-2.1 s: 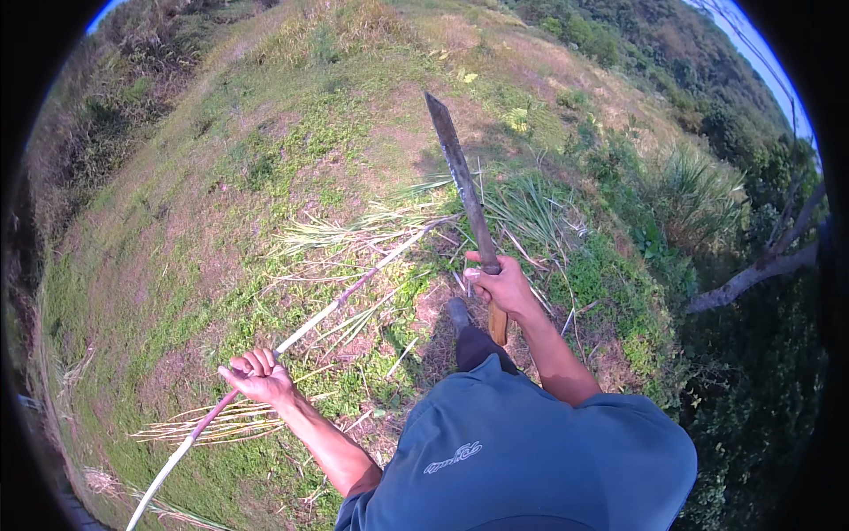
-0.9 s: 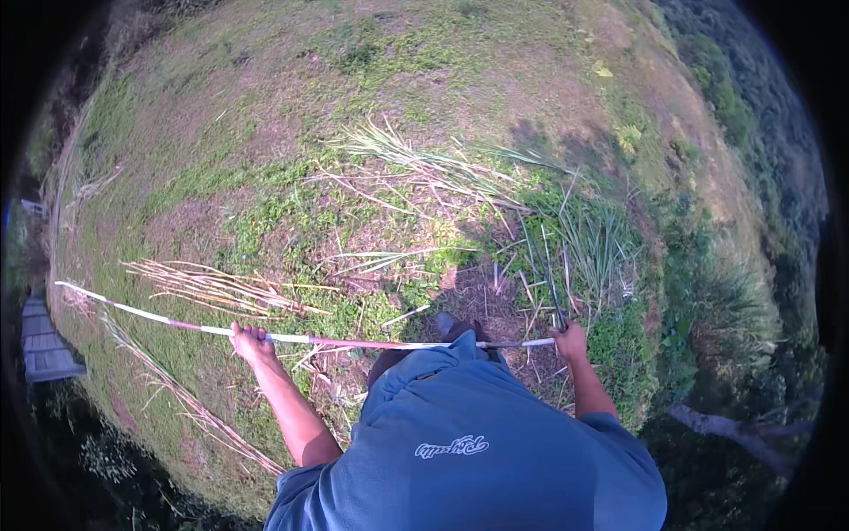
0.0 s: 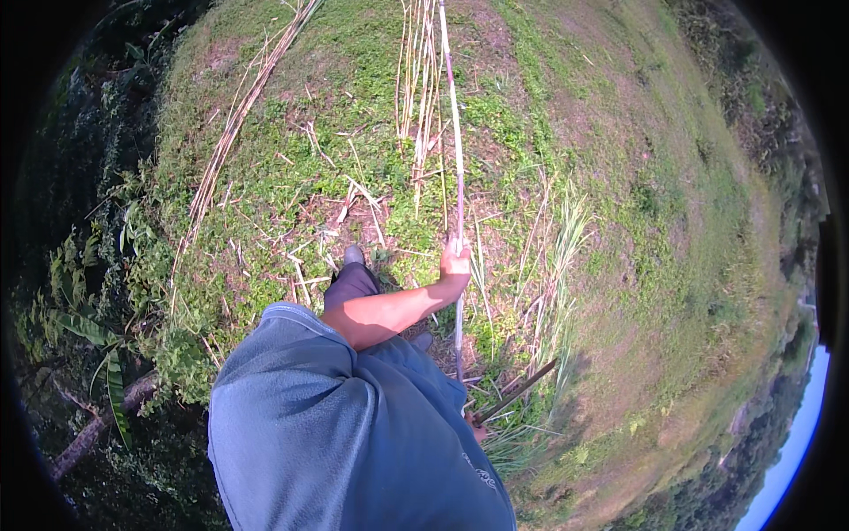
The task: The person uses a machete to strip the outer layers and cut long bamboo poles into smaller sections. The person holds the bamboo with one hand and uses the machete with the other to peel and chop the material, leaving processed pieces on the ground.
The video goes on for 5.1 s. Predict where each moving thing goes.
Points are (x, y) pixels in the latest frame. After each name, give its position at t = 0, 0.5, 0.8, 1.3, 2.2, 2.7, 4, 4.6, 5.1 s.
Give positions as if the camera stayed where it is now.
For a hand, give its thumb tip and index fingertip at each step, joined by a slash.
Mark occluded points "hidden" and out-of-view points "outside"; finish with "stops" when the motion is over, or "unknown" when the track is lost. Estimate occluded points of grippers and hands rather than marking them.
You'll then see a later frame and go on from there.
machete with wooden handle: (511, 396) (474, 145) (412, 152) (367, 125) (313, 97) (304, 100) (310, 212) (214, 195) (158, 241)
pale bamboo pole with reddish bands: (460, 186) (421, 93) hidden hidden hidden hidden hidden hidden hidden
tan bamboo pole with dry sheaths: hidden hidden hidden hidden (246, 132) (239, 105) (133, 254) (166, 369) (112, 326)
thin bamboo pole with leafy tip: hidden hidden hidden hidden hidden (243, 98) (139, 235) (169, 365) (242, 237)
left hand: (466, 249)/(466, 243) (319, 129)/(321, 145) (229, 343)/(231, 353) (262, 260)/(265, 258) (232, 167)/(226, 169) (221, 151)/(221, 156) (132, 305)/(133, 314) (174, 415)/(174, 406) (125, 419)/(126, 430)
right hand: (472, 410)/(471, 412) (456, 145)/(455, 156) (406, 177)/(408, 182) (387, 168)/(391, 170) (304, 96)/(311, 95) (296, 103)/(297, 104) (305, 238)/(313, 246) (213, 208)/(222, 200) (164, 273)/(169, 268)

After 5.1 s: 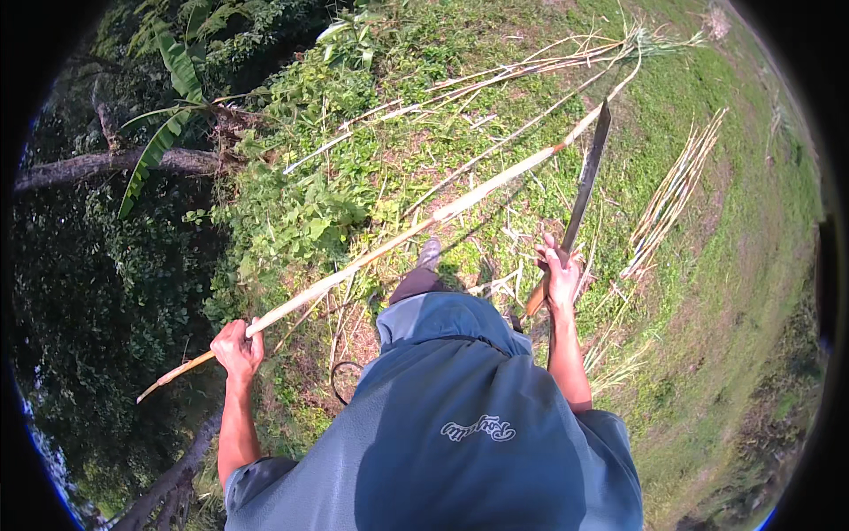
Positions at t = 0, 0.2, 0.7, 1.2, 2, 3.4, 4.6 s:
machete with wooden handle: (578, 212) (654, 222) (728, 401) (677, 453) (621, 505) (563, 528) hidden
tan bamboo pole with dry sheaths: (431, 220) (507, 244) (603, 334) (612, 384) (636, 427) (721, 442) (758, 485)
left hand: (256, 320)/(247, 340) (282, 345)/(269, 365) (364, 367)/(355, 376) (482, 319)/(465, 319) (674, 352)/(680, 331) (742, 473)/(732, 477) unknown
right hand: (553, 249)/(549, 241) (618, 223)/(606, 210) (693, 388)/(691, 382) (678, 435)/(677, 433) (633, 486)/(632, 484) (566, 522)/(560, 519) outside

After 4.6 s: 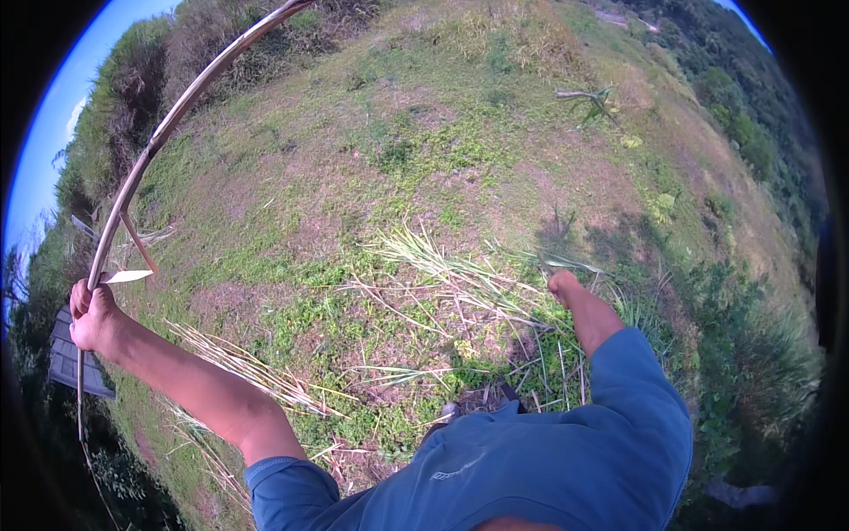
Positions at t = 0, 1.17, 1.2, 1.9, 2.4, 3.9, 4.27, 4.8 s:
machete with wooden handle: hidden (503, 263) (504, 272) (539, 329) (498, 390) (532, 474) (448, 524) (507, 514)
tan bamboo pole with dry sheaths: (133, 179) (291, 392) (291, 393) (264, 406) (268, 367) (330, 516) outside (320, 515)
left hand: (59, 327)/(68, 324) (307, 380)/(321, 381) (306, 381)/(320, 382) (135, 388)/(147, 381) (280, 356)/(302, 368) outside unknown
right hand: (540, 275)/(540, 278) (476, 278)/(479, 280) (479, 288)/(483, 291) (516, 360)/(524, 369) (492, 429)/(499, 437) (523, 512)/(536, 512) outside outside

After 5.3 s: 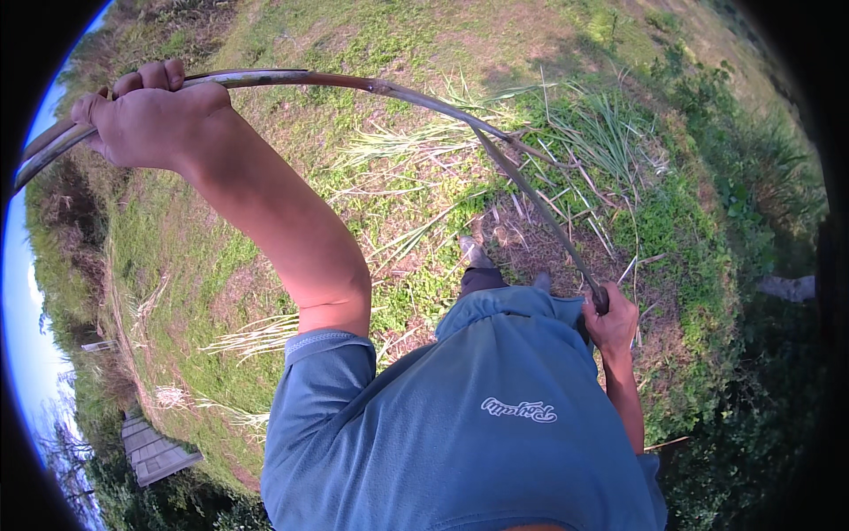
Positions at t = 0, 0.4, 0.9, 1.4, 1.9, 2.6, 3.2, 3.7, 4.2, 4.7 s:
machete with wooden handle: (552, 223) (549, 221) (548, 214) (492, 141) (473, 60) (576, 24) (523, 148) (476, 233) (414, 301) (397, 300)
tan bamboo pole with dry sheaths: (245, 78) (250, 75) (252, 76) (256, 100) (235, 110) (255, 96) (239, 115) (229, 258) (232, 377) (237, 380)
dry bamboo sheath strip: hidden hidden hidden (490, 55) (382, 34) outside hidden hidden hidden hidden
left hand: (90, 116)/(99, 100) (87, 108)/(104, 91) (80, 115)/(97, 95) (58, 158)/(94, 120) (54, 170)/(89, 130) (38, 167)/(99, 140) (40, 186)/(108, 158) (114, 323)/(166, 293) (213, 391)/(246, 373) (226, 377)/(253, 367)
right hand: (588, 296)/(600, 294) (587, 293)/(600, 293) (587, 291)/(600, 287) (540, 237)/(555, 242) (438, 131)/(460, 124) (532, 69)/(549, 72) (561, 170)/(536, 189) (505, 260)/(498, 271) (422, 303)/(441, 333) (409, 308)/(423, 332)

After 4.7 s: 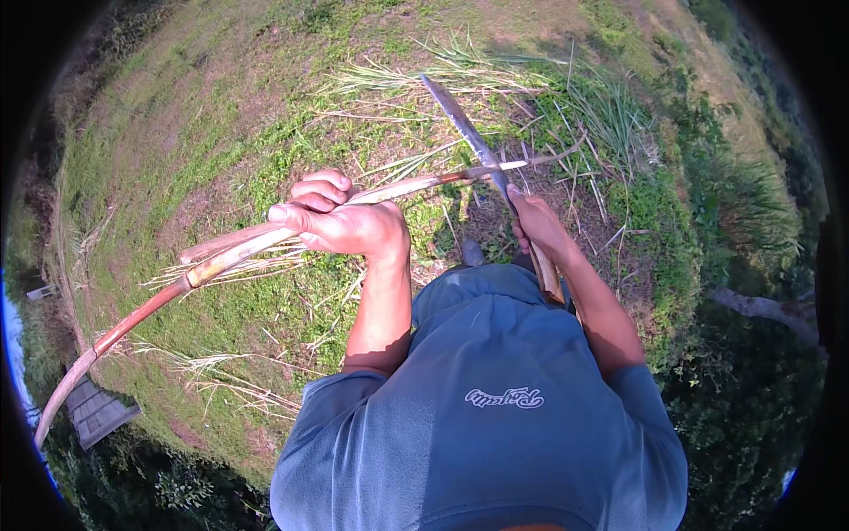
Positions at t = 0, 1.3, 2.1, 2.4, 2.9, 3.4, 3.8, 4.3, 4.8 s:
machete with wooden handle: (496, 175) (492, 198) (597, 177) (596, 148) (585, 121) (552, 63) (587, 121) (584, 112) (578, 102)
tan bamboo pole with dry sheaths: (285, 228) (310, 270) (444, 62) (536, 28) (567, 3) outside outside (603, 19) (601, 26)
left hand: (268, 218)/(321, 209) (313, 242)/(353, 256) (374, 48)/(440, 52) outside/(508, 7) outside outside outside (623, 2)/(585, 13) (617, 6)/(585, 19)
right hand: (514, 184)/(518, 217) (510, 198)/(525, 233) (601, 175)/(603, 199) (598, 148)/(604, 171) (591, 124)/(596, 148) (579, 77)/(595, 110) (591, 121)/(597, 144) (589, 115)/(598, 137) (592, 109)/(607, 133)

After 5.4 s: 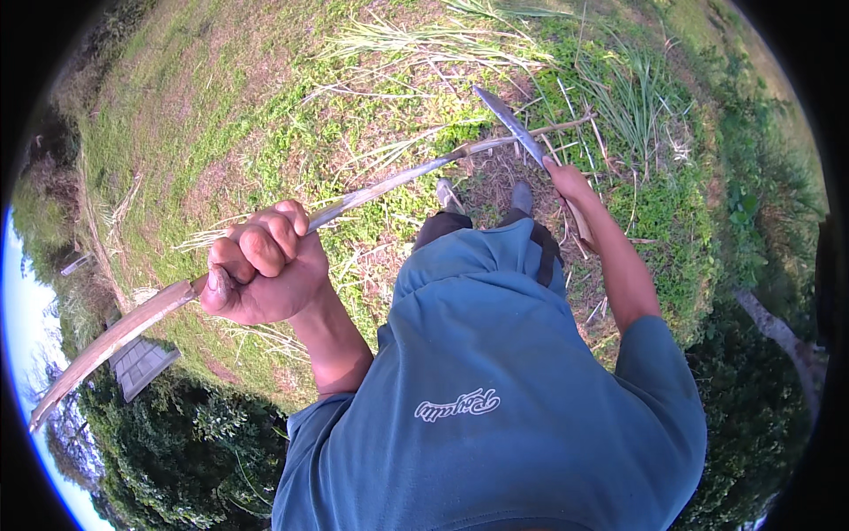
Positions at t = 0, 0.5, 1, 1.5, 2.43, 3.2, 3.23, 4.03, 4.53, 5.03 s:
machete with wooden handle: (539, 157) (501, 152) (481, 146) (543, 152) (444, 155) (551, 145) (552, 145) (403, 160) (571, 162) (583, 186)
tan bamboo pole with dry sheaths: (318, 219) (340, 230) (287, 201) (281, 194) (280, 195) (274, 212) (272, 214) (267, 231) (266, 210) (304, 204)
left hand: (207, 278)/(248, 277) (236, 310)/(270, 301) (176, 229)/(226, 240) (178, 213)/(215, 228) (191, 216)/(218, 221) (192, 260)/(214, 242) (191, 261)/(214, 242) (205, 272)/(225, 255) (208, 232)/(219, 232) (206, 230)/(231, 243)
right hand: (541, 155)/(551, 184) (516, 159)/(526, 197) (504, 159)/(515, 197) (550, 160)/(548, 189) (463, 170)/(481, 210) (555, 155)/(550, 180) (554, 153)/(548, 179) (444, 177)/(466, 210) (571, 161)/(565, 186) (584, 185)/(582, 209)

